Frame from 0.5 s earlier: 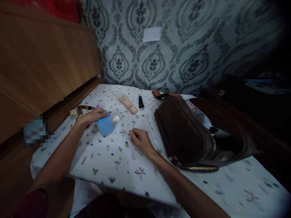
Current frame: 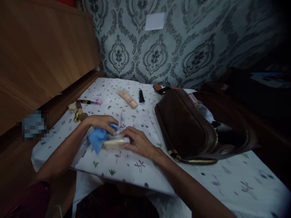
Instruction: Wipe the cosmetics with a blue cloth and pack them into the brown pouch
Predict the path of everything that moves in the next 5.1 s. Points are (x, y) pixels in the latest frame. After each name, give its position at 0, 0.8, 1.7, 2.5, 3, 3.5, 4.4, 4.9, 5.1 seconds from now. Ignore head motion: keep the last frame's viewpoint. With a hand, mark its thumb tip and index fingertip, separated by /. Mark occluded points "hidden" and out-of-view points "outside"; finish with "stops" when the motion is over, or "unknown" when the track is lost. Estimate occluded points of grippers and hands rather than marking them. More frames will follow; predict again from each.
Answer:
blue cloth: (98, 139) (119, 122) (136, 114) (137, 125) (132, 118) (124, 117) (126, 119) (127, 120) (129, 120)
cream tube with white cap: (115, 144) (141, 116) (145, 113) (150, 114) (147, 117) (142, 117) (144, 116) (145, 117) (147, 116)
left hand: (116, 135)/(114, 133) (111, 114)/(116, 111) (135, 114)/(135, 114) (140, 120)/(139, 120) (133, 115)/(129, 123) (133, 113)/(132, 111) (132, 112)/(130, 116) (131, 109)/(133, 116) (137, 115)/(135, 117)
right hand: (119, 145)/(119, 136) (142, 121)/(143, 123) (139, 121)/(141, 118) (139, 120)/(141, 115) (146, 115)/(146, 114) (146, 114)/(147, 115) (148, 113)/(149, 114) (142, 117)/(144, 117) (143, 117)/(144, 117)

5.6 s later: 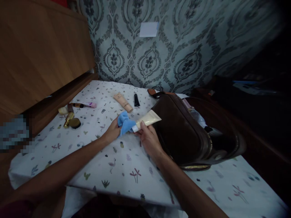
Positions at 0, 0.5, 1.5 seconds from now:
blue cloth: (126, 124) (126, 131) (125, 128)
cream tube with white cap: (146, 121) (133, 121) (128, 118)
left hand: (133, 127)/(129, 123) (132, 125)/(127, 127) (125, 116)/(127, 123)
right hand: (141, 120)/(138, 121) (130, 130)/(125, 128) (124, 137)/(130, 118)

